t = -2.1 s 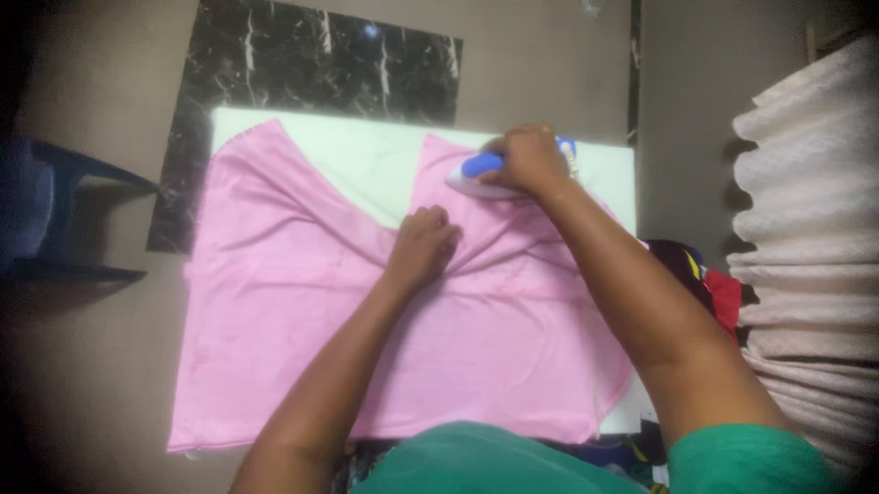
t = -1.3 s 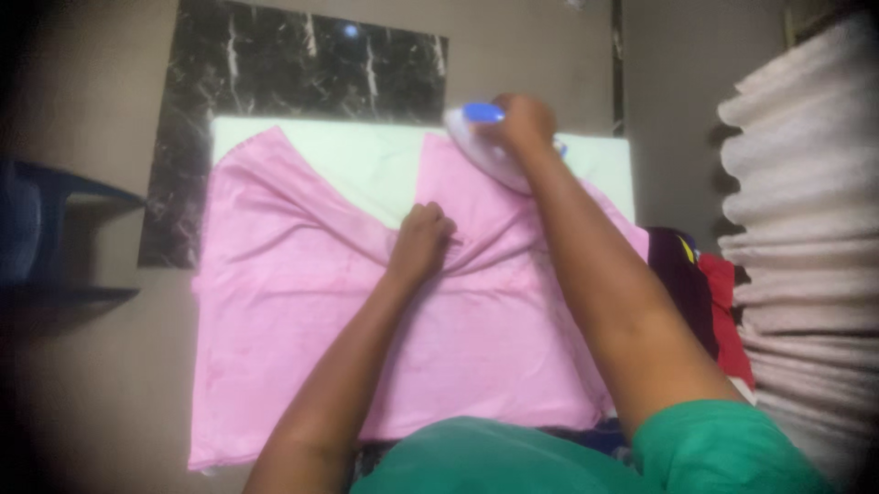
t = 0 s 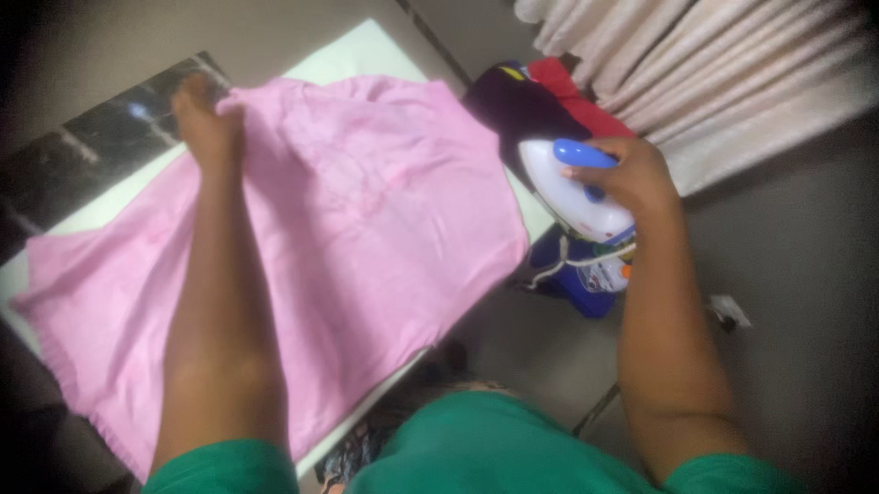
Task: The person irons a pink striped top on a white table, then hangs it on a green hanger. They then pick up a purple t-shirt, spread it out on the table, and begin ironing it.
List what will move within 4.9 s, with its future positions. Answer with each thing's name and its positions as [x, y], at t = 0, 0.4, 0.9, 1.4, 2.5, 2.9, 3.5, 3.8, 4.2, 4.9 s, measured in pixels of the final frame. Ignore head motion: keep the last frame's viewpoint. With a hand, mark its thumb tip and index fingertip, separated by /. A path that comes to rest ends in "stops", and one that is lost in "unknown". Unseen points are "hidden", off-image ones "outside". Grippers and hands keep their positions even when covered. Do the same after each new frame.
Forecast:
pink striped top: [309, 247] [302, 247] [306, 256] [297, 228] [195, 260] [192, 241] [183, 240] [180, 240] [181, 231] [191, 225]
white and blue iron: [580, 188] [535, 181] [474, 148] [485, 136] [386, 285] [402, 245] [419, 201] [408, 220] [376, 255] [368, 291]
left hand: [222, 117]/[192, 80] [252, 140]/[232, 112] [243, 139]/[228, 128] [133, 94]/[126, 90] [236, 337]/[237, 336] [219, 330]/[216, 329] [233, 329]/[223, 316] [234, 331]/[226, 314] [237, 328]/[228, 309] [241, 318]/[234, 301]
right hand: [569, 180]/[575, 154] [523, 166]/[532, 148] [466, 143]/[475, 112] [477, 133]/[484, 104] [369, 275]/[367, 252] [383, 218]/[402, 209] [413, 165]/[429, 162] [397, 187]/[417, 179] [361, 229]/[379, 218] [358, 291]/[350, 265]

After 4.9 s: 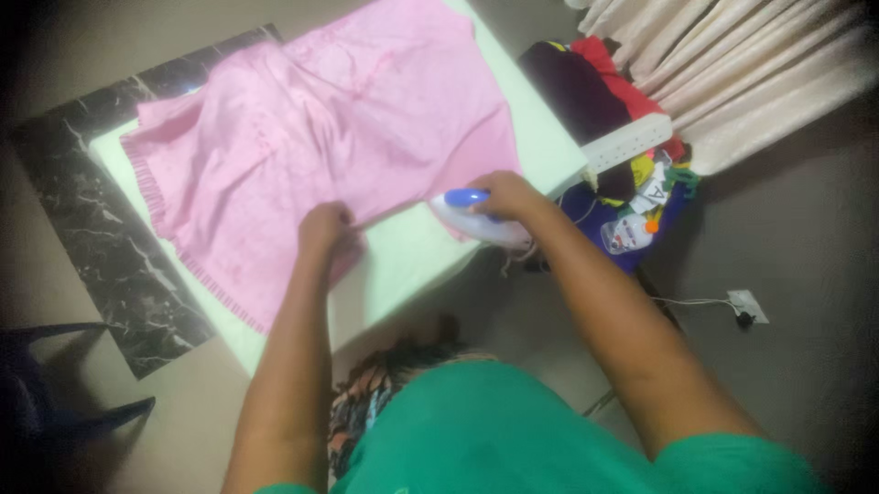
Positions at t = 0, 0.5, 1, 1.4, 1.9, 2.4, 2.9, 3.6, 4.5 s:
pink striped top: [327, 144] [322, 144] [316, 144] [313, 146] [330, 142] [352, 163] [368, 159] [365, 169] [311, 186]
white and blue iron: [481, 217] [507, 174] [505, 159] [501, 180] [508, 172] [570, 142] [600, 144] [639, 143] [557, 85]
left hand: [351, 237]/[346, 221] [349, 237]/[343, 223] [349, 238]/[341, 227] [347, 237]/[337, 224] [350, 235]/[341, 221] [359, 244]/[355, 240] [540, 238]/[537, 215] [526, 217]/[526, 212] [322, 266]/[327, 255]
right hand: [474, 213]/[466, 192] [500, 156]/[506, 152] [498, 130]/[517, 133] [494, 156]/[508, 152] [503, 171]/[485, 159] [546, 142]/[530, 124] [563, 133]/[559, 116] [583, 133]/[570, 113] [544, 108]/[541, 68]

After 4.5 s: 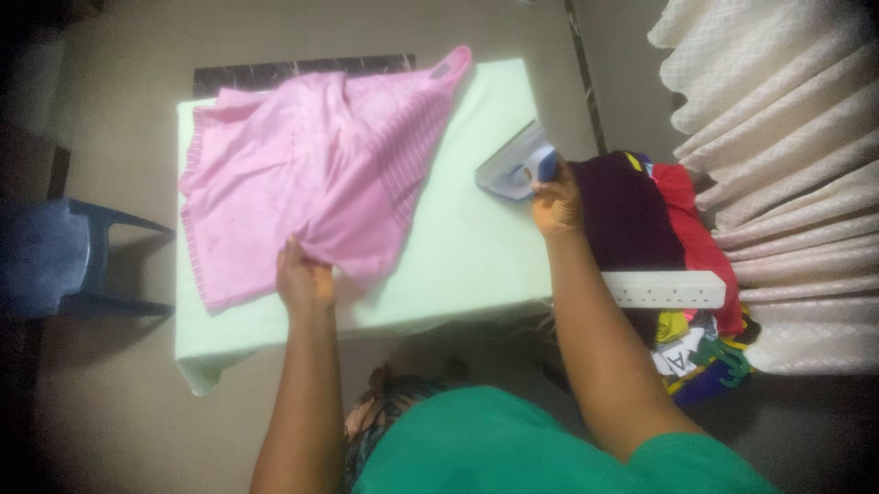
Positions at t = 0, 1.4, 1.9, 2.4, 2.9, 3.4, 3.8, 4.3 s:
pink striped top: [313, 178] [286, 166] [280, 201] [308, 190] [216, 181] [293, 118] [383, 189] [318, 142]
white and blue iron: [519, 165] [539, 147] stops
left hand: [292, 245]/[301, 240] [326, 220]/[332, 187] [199, 228]/[185, 231] [364, 272]/[358, 259] [27, 188]/[48, 164] outside [266, 218]/[237, 203] [38, 72]/[46, 60]
right hand: [535, 189]/[545, 155] [399, 168]/[381, 122] [352, 157]/[358, 151] [222, 119]/[214, 119] [305, 22]/[317, 32] [393, 25]/[391, 16] [471, 89]/[463, 84] [524, 53]/[523, 47]

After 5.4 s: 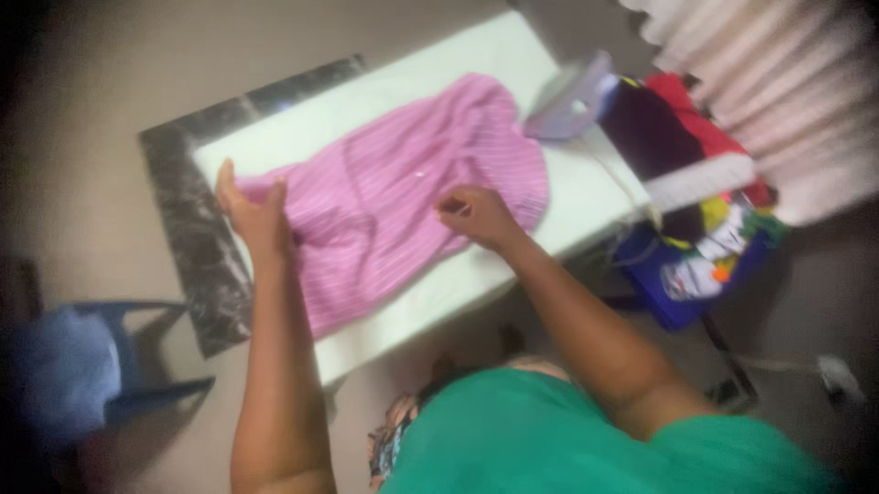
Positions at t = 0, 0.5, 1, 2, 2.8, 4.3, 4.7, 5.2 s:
green plastic hanger: [758, 224] [758, 224] [758, 224] [758, 224] [764, 224] [777, 224] outside outside
left hand: [285, 186]/[230, 160] [506, 175]/[496, 148] [663, 196]/[654, 186] [714, 235]/[706, 233] [695, 240]/[687, 236] [688, 232]/[678, 229] [682, 227]/[675, 224] [671, 209]/[656, 182]
right hand: [440, 217]/[438, 207] [604, 209]/[602, 204] [746, 251]/[746, 249] [680, 243]/[679, 245] [731, 227]/[700, 232] [748, 208]/[756, 216] [817, 192]/[832, 198] outside

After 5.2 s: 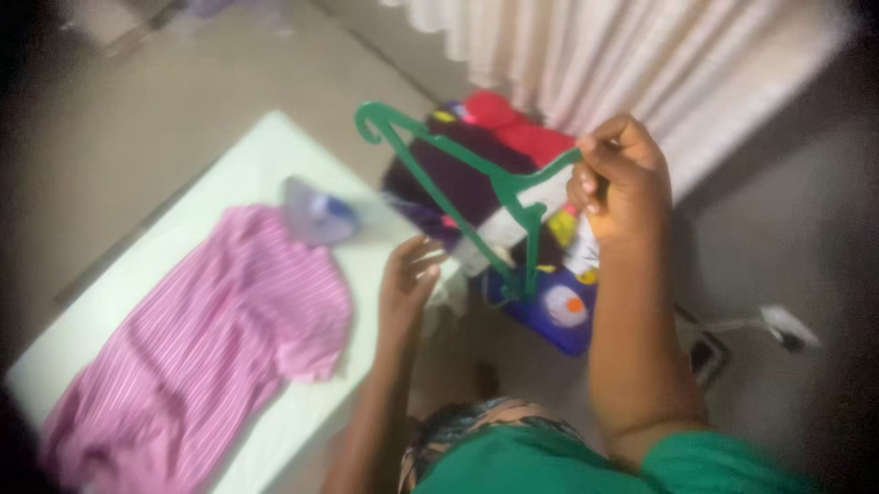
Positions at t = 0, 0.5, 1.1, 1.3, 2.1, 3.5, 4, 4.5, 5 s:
pink striped top: [199, 350] [199, 350] [199, 350] [199, 350] [215, 330] [193, 391] [206, 373] [169, 396] [121, 445]
green plastic hanger: [488, 199] [190, 328] outside outside [96, 486] [94, 435] [73, 444] [117, 453] [122, 391]
left hand: [436, 269]/[423, 237] [202, 368]/[216, 352] outside outside outside [91, 487]/[103, 470] [73, 493]/[83, 476] outside/[114, 485] [122, 449]/[137, 434]
right hand: [590, 135]/[601, 144] [224, 336]/[216, 310] [205, 397]/[191, 398] [174, 394]/[159, 397] [174, 372]/[172, 370] [189, 424]/[190, 412] [198, 395]/[204, 379] [141, 402]/[147, 382] [100, 465]/[111, 442]

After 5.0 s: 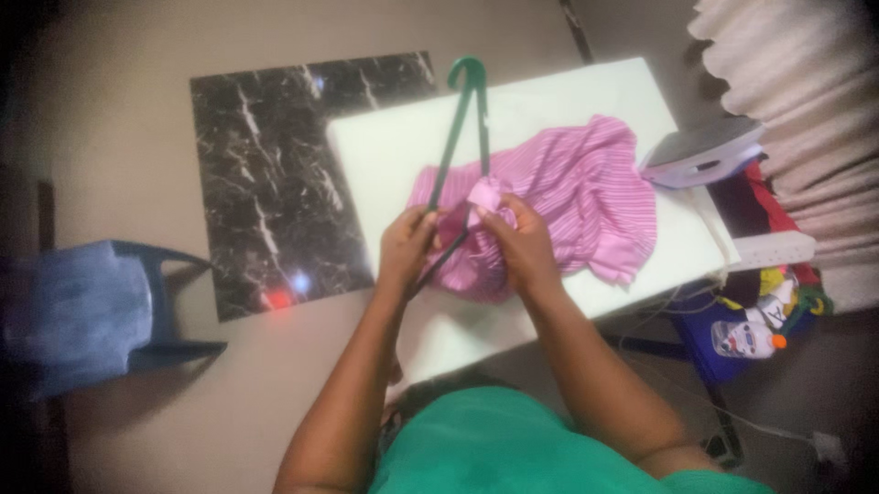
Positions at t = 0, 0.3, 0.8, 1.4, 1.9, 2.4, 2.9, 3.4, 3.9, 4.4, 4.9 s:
pink striped top: [543, 206] [529, 210] [531, 219] [523, 214] [521, 209] [528, 221] [500, 238] [448, 262] [440, 266] [430, 267] [448, 261]
green plastic hanger: [460, 172] [445, 206] [435, 237] [421, 181] [417, 122] [404, 170] [418, 156] [388, 150] [380, 145] [368, 147] [376, 144]
left hand: [433, 216]/[445, 213] [423, 235]/[433, 236] [396, 267]/[407, 268] [413, 210]/[422, 215] [427, 183]/[428, 171] [439, 226]/[448, 211] [449, 249]/[457, 238] [415, 242]/[420, 232] [399, 240]/[403, 232] stops
right hand: [485, 211]/[481, 201] [534, 184]/[534, 169] [536, 165]/[535, 153] [458, 221]/[447, 206] [472, 233]/[459, 219] [464, 216]/[454, 197] [367, 289]/[360, 278] [545, 215]/[576, 181] [552, 220]/[550, 233] [537, 232]/[523, 229] [582, 196]/[548, 199]

